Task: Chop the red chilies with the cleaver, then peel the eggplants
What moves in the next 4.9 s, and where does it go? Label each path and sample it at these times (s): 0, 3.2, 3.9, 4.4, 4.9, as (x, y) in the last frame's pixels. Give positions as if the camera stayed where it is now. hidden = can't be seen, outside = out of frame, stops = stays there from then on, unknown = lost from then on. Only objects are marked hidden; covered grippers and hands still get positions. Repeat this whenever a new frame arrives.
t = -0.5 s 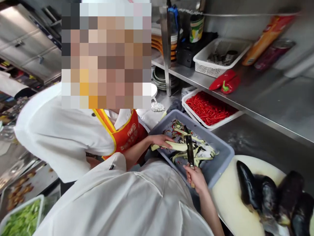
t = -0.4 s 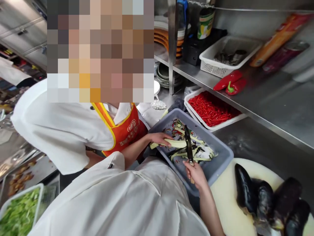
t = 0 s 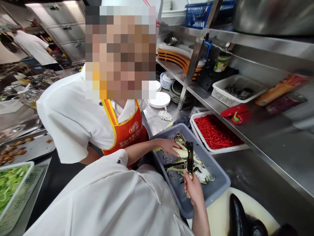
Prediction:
peeled pale eggplant: (177, 151) (178, 124) stops
metal vegetable peeler: hidden (225, 207) (214, 179) (203, 175) (194, 170)
dark purple eggplant: (237, 216) (254, 224) (211, 188) (192, 156) (189, 163)

